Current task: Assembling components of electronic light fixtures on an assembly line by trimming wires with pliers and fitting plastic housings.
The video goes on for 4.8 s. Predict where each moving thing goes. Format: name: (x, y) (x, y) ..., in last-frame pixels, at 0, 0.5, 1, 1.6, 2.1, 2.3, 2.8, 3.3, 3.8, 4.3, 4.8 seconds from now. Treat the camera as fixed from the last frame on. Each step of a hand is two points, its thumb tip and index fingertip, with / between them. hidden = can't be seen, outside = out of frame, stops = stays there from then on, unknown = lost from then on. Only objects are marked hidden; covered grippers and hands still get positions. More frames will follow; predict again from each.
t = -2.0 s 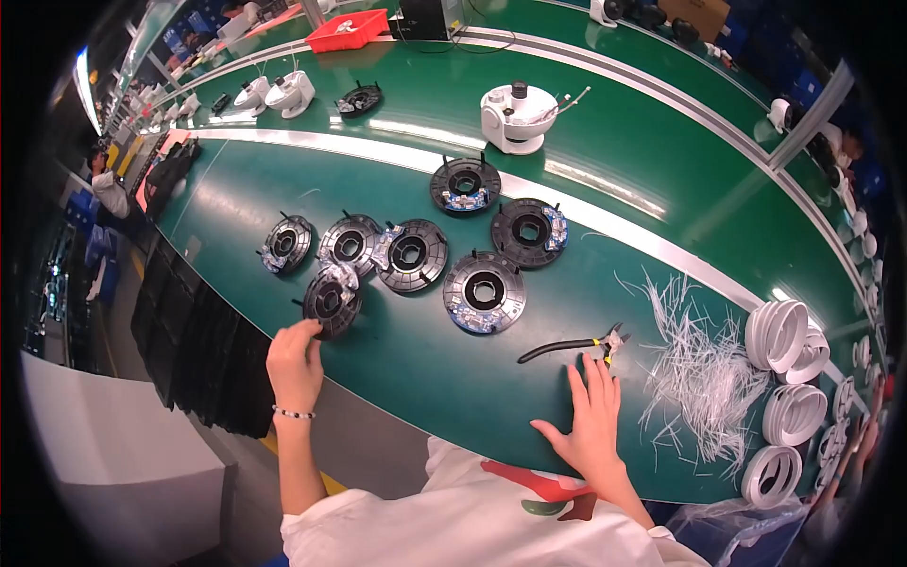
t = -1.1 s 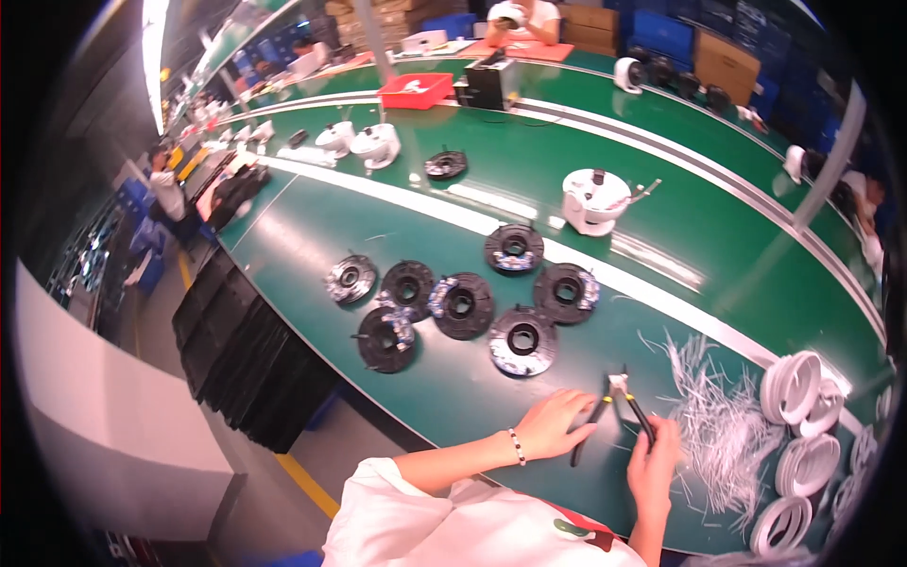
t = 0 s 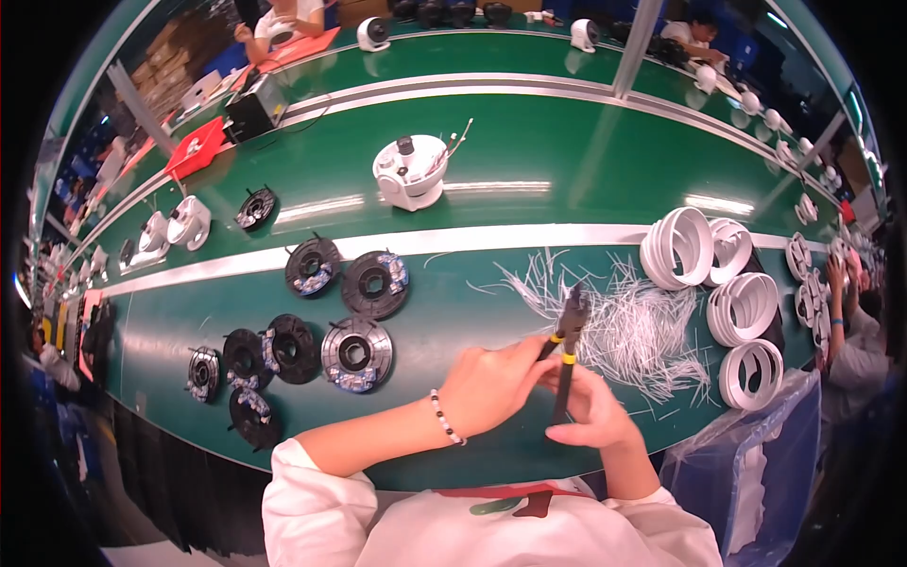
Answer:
black and yellow cutting pliers: (564, 349) (522, 195) (515, 172) (551, 159) (651, 348) (634, 365) (588, 353) (586, 378) (518, 322) (549, 309) (575, 356)
black disc with circuit board: (255, 208) (255, 208) (255, 208) (255, 208) (303, 196) (316, 193) (232, 293) stops
white housing with wires: (188, 223) (188, 223) (188, 223) (188, 223) (188, 223) (188, 223) (188, 223) (234, 181) (459, 231) (503, 265) (466, 146)
left hand: (545, 365)/(543, 344) (470, 132)/(461, 124) (478, 141)/(471, 139) (495, 122)/(488, 122) (352, 182)/(350, 164) (323, 219)/(318, 204) (249, 247)/(241, 257) (255, 193)/(252, 181) (397, 271)/(400, 217) (434, 299)/(438, 232) (456, 175)/(455, 155)
right hand: (561, 437)/(533, 360) (543, 247)/(553, 192) (536, 202)/(552, 163) (570, 190)/(585, 167) (632, 383)/(662, 342) (613, 401)/(641, 364) (576, 396)/(598, 352) (601, 420)/(562, 387) (560, 365)/(480, 370) (585, 349)/(511, 362) (608, 396)/(529, 388)

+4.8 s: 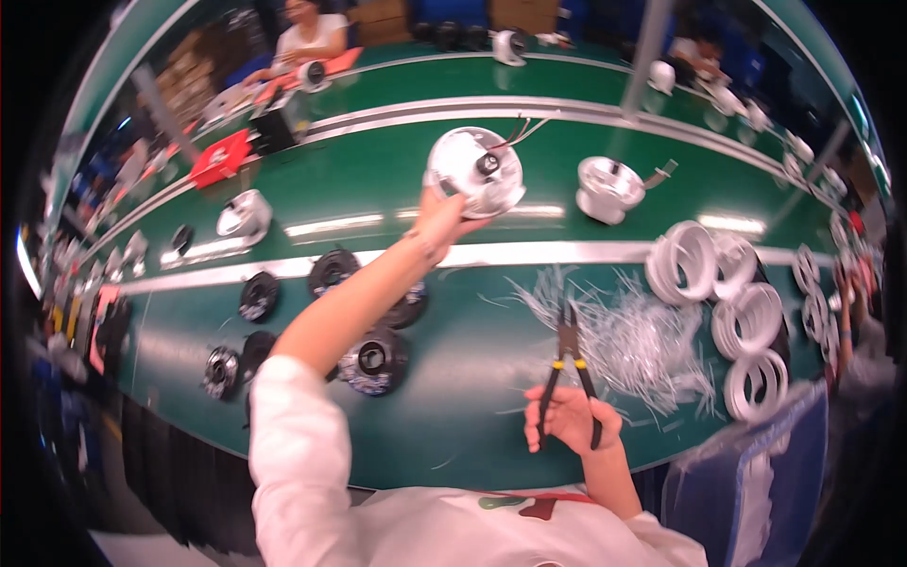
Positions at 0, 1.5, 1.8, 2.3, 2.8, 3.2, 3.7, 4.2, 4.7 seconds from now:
black and yellow cutting pliers: (570, 364) (539, 356) (524, 332) (538, 309) (539, 422) (539, 406) (497, 388) stops
white housing with wires: (475, 172) (501, 152) stops
white housing with wires: (244, 215) (328, 172) (448, 243) (485, 264) (414, 154) (369, 164) (423, 171) (560, 200) (560, 200)
left hand: (466, 198)/(465, 179) (324, 205)/(323, 181) (420, 283)/(431, 247) (450, 301)/(459, 264) (415, 180)/(414, 161) (374, 165)/(378, 160) (506, 161)/(518, 146) (656, 411)/(653, 369) outside/(790, 551)
right hand: (598, 400)/(527, 393) (577, 384)/(503, 387) (559, 363)/(492, 359) (566, 338)/(515, 351) (566, 452)/(516, 433) (549, 437)/(517, 421) (496, 432)/(532, 380) (742, 472)/(759, 462) (706, 480)/(719, 475)

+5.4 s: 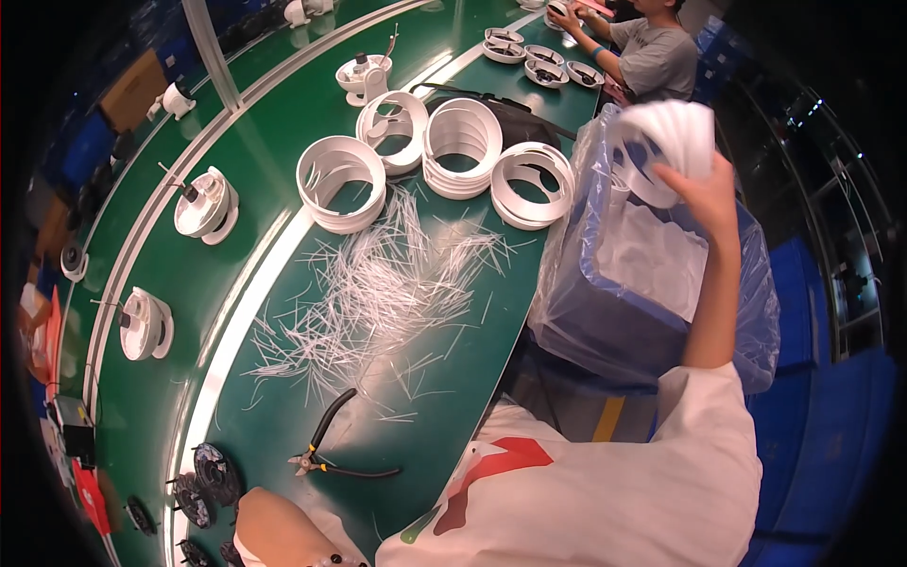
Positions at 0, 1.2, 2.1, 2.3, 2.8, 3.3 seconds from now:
stack of white plastic rings: (663, 149) (428, 193) (403, 204) stops
stack of white plastic rings: hidden hidden (620, 188) (612, 181) (615, 193) (665, 137)
right hand: (655, 171)/(670, 153) (451, 190)/(481, 179) (618, 220)/(624, 187) (594, 218)/(599, 192) (596, 226)/(602, 215) (682, 164)/(681, 152)

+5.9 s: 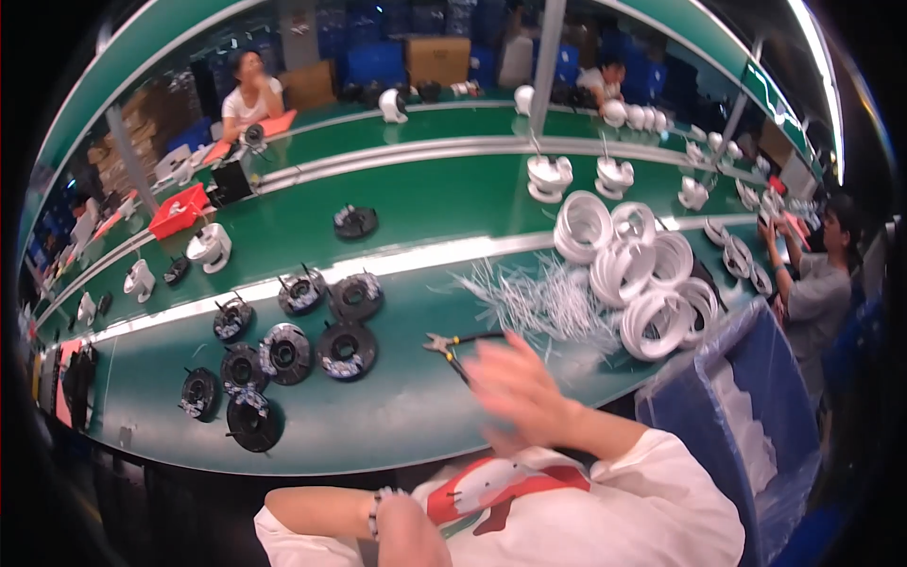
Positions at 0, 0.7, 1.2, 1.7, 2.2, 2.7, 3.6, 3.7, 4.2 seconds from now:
black disc with circuit board: (354, 223) (400, 204) (341, 221) (382, 222) (414, 280) (381, 283) (417, 293) (416, 299) (417, 291)
white plastic ring: hidden hidden hidden hidden (596, 301) (454, 334) (438, 279) (436, 284) (436, 288)
left hand: outside (391, 214)/(387, 202) (330, 208)/(319, 215) (360, 215)/(364, 218) (377, 301)/(382, 288) (372, 320)/(367, 302) (417, 338)/(416, 309) (385, 311)/(408, 302) (424, 355)/(417, 310)
right hand: (499, 432)/(472, 408) (540, 374)/(540, 359) (650, 311)/(659, 292) (655, 308)/(661, 292) (628, 279)/(634, 268) (453, 319)/(453, 304) (440, 334)/(465, 262) (437, 344)/(462, 262) (440, 331)/(464, 270)

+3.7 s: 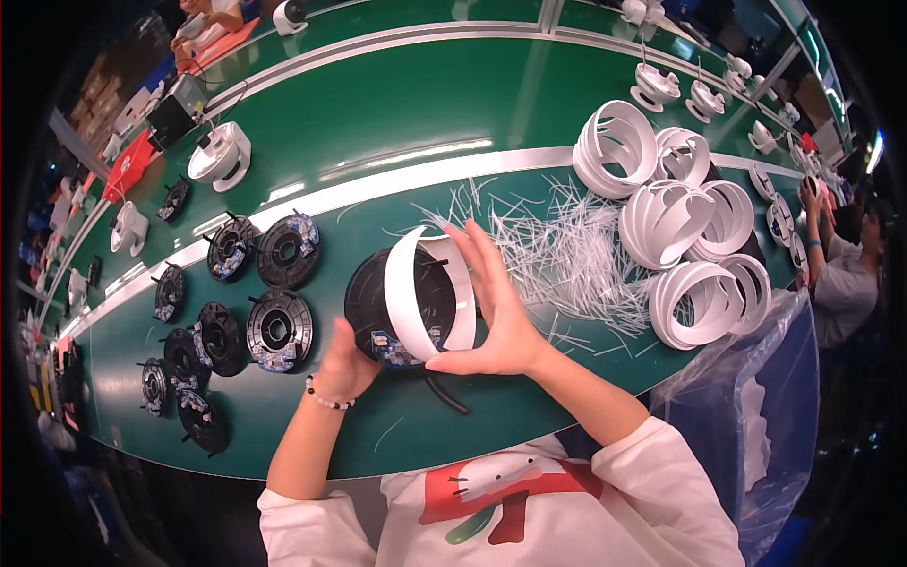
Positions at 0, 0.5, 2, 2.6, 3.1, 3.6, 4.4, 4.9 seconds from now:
black and yellow cutting pliers: (442, 393) (442, 393) (442, 393) (442, 393) (442, 393) (326, 103) (361, 53) (398, 12)
black disc with circuit board: (398, 306) (398, 301) (404, 331) (426, 214) (455, 114) (480, 93) stops
white plastic ring: (429, 295) (431, 294) (405, 334) (428, 218) (442, 111) (425, 77) stops
left hand: (355, 309)/(394, 278) (419, 370)/(408, 289) (329, 283)/(417, 274) (381, 183)/(415, 182) (425, 96)/(421, 110) (318, 91)/(322, 89) (341, 79)/(335, 83) (387, 92)/(387, 88)
right hand: (436, 361)/(478, 219) (441, 354)/(481, 230) (434, 398)/(414, 266) (430, 348)/(497, 231) (473, 401)/(458, 309) (468, 136)/(440, 82) (420, 54)/(396, 44) (455, 20)/(441, 8)

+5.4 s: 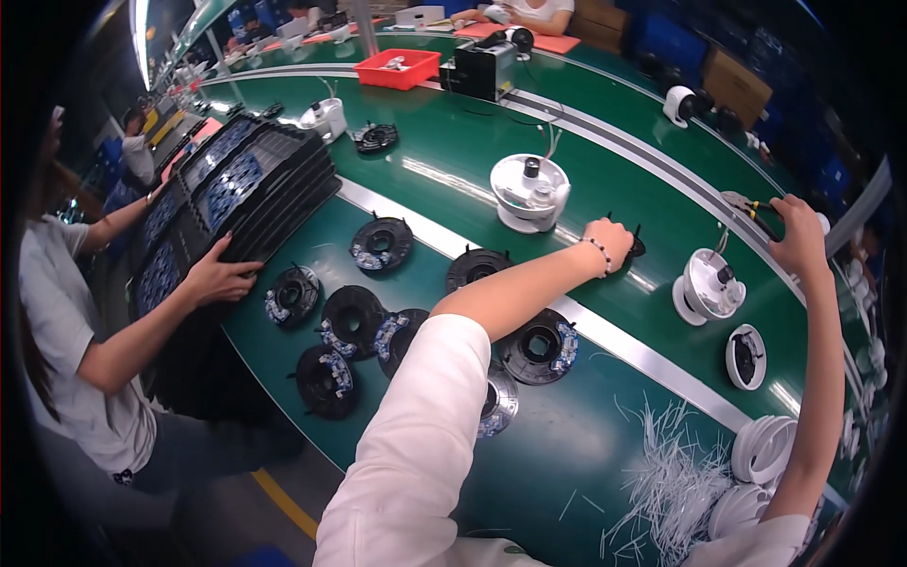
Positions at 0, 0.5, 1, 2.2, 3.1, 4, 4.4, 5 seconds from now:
black and yellow cutting pliers: (755, 210) (703, 167) (597, 156) (641, 185) (716, 175) (724, 167) (721, 195) (655, 191)
black disc with circuit board: (624, 245) (578, 455) (571, 477) stops
black disc with circuit board: (376, 137) (376, 137) (376, 137) (376, 137) (422, 156) (500, 190) (342, 201) (309, 215)
left hand: (618, 256)/(621, 245) (559, 473)/(586, 454) (528, 173)/(533, 163) (596, 168)/(597, 167) (414, 144)/(415, 125) (489, 206)/(476, 195) (342, 227)/(334, 212) (312, 243)/(305, 226)
right hand: (782, 240)/(778, 208) (737, 197)/(726, 155) (635, 173)/(630, 155) (675, 201)/(669, 183) (752, 204)/(741, 161) (763, 198)/(747, 152) (765, 237)/(751, 178) (704, 230)/(689, 175)

